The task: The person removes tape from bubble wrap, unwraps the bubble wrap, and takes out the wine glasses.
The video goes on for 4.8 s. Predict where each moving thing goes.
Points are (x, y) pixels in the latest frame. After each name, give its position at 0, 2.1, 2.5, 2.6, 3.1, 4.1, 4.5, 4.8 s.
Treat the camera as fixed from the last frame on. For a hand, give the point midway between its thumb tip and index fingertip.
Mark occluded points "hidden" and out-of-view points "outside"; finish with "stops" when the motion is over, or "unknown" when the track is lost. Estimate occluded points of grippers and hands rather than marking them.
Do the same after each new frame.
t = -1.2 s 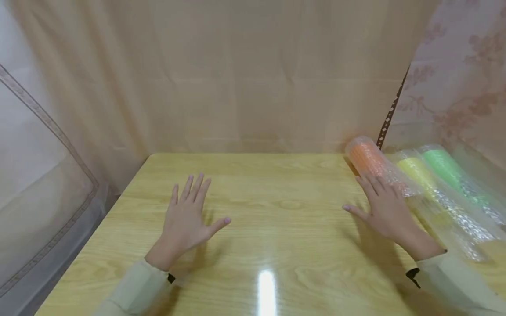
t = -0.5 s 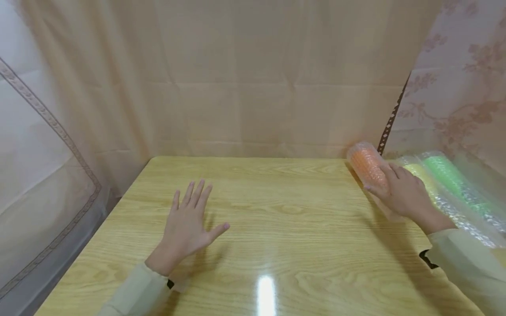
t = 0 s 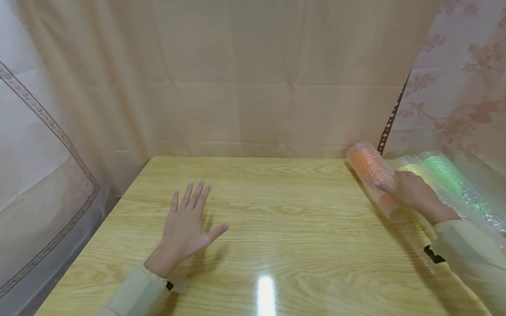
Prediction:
orange plastic wine glass: (374, 176) (366, 176) (355, 179) (353, 180) (339, 184) (320, 188) (313, 189) (308, 190)
clear bubble wrap sheet: (377, 180) (368, 181) (358, 184) (356, 185) (342, 189) (323, 195) (316, 195) (310, 196)
right hand: (383, 178) (376, 187) (364, 187) (363, 187) (348, 189) (330, 194) (321, 196) (316, 196)

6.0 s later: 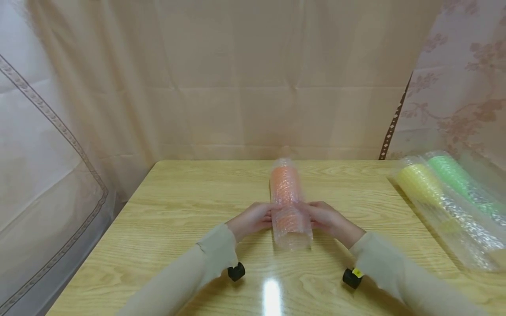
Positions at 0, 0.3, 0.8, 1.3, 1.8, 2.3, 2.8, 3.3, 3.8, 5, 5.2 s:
orange plastic wine glass: (289, 198) (277, 202) (269, 210) (269, 210) (271, 211) (272, 210) (274, 210) (278, 209) (278, 209) (275, 209) (273, 209)
clear bubble wrap sheet: (289, 205) (278, 210) (269, 218) (270, 218) (271, 219) (273, 218) (276, 218) (280, 218) (280, 218) (275, 217) (274, 218)
left hand: (283, 208) (270, 214) (262, 221) (264, 221) (266, 223) (270, 221) (274, 221) (280, 221) (279, 220) (271, 218) (270, 219)
right hand: (296, 207) (285, 212) (275, 219) (279, 217) (291, 208) (289, 195) (278, 188) (275, 191) (282, 186) (276, 187) (277, 184)

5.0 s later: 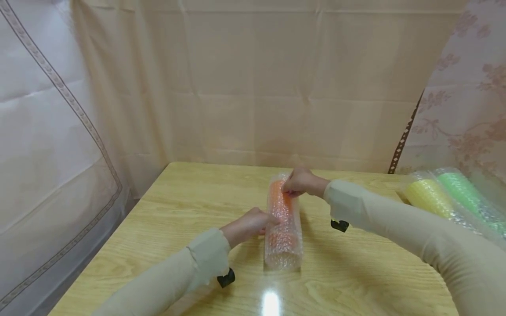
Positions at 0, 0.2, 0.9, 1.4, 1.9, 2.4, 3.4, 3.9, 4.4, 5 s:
clear bubble wrap sheet: (283, 221) (282, 221) (281, 222) (279, 222) (283, 223) (291, 227) (292, 228) (289, 228) (282, 228) (278, 227)
left hand: (279, 222) (278, 222) (271, 207) (277, 216) (273, 218) (273, 219) (265, 203) (270, 217) (241, 230) (240, 244)
right hand: (285, 192) (286, 189) (285, 188) (286, 188) (290, 190) (316, 196) (331, 212) (310, 231) (311, 239) (317, 244)

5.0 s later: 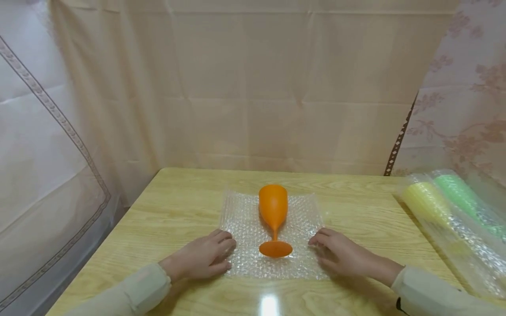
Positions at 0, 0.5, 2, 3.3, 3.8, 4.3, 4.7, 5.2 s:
orange plastic wine glass: (274, 218) (274, 218) (274, 218) (274, 218) (275, 219) (281, 220) (283, 220) (288, 220)
left hand: (234, 254) (235, 253) (236, 252) (270, 191) (275, 192) (289, 195) (292, 194) (298, 193)

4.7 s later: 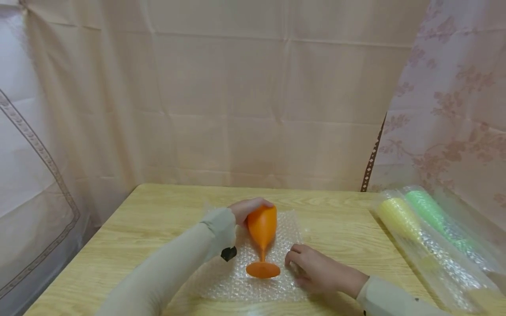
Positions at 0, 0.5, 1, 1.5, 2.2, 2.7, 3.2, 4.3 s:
orange plastic wine glass: (263, 237) (267, 237) (269, 241) (268, 246) (265, 259) (246, 256) (221, 243) (179, 188)
left hand: (272, 210) (278, 209) (282, 214) (277, 214) (273, 233) (256, 237) (229, 222) (178, 171)

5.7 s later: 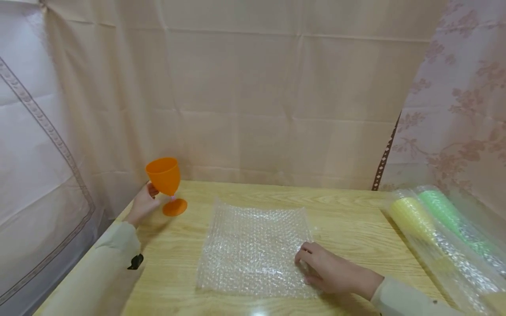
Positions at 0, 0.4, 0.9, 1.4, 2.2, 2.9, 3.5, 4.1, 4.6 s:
clear bubble wrap sheet: (259, 248) (259, 248) (259, 248) (259, 249) (267, 248) stops
left hand: (167, 189) (172, 206) (197, 218) (226, 238) (234, 268) (234, 278) stops
right hand: (300, 272) (300, 272) (301, 271) (301, 271) (306, 272) (312, 275) (354, 262) (415, 222) (428, 229)

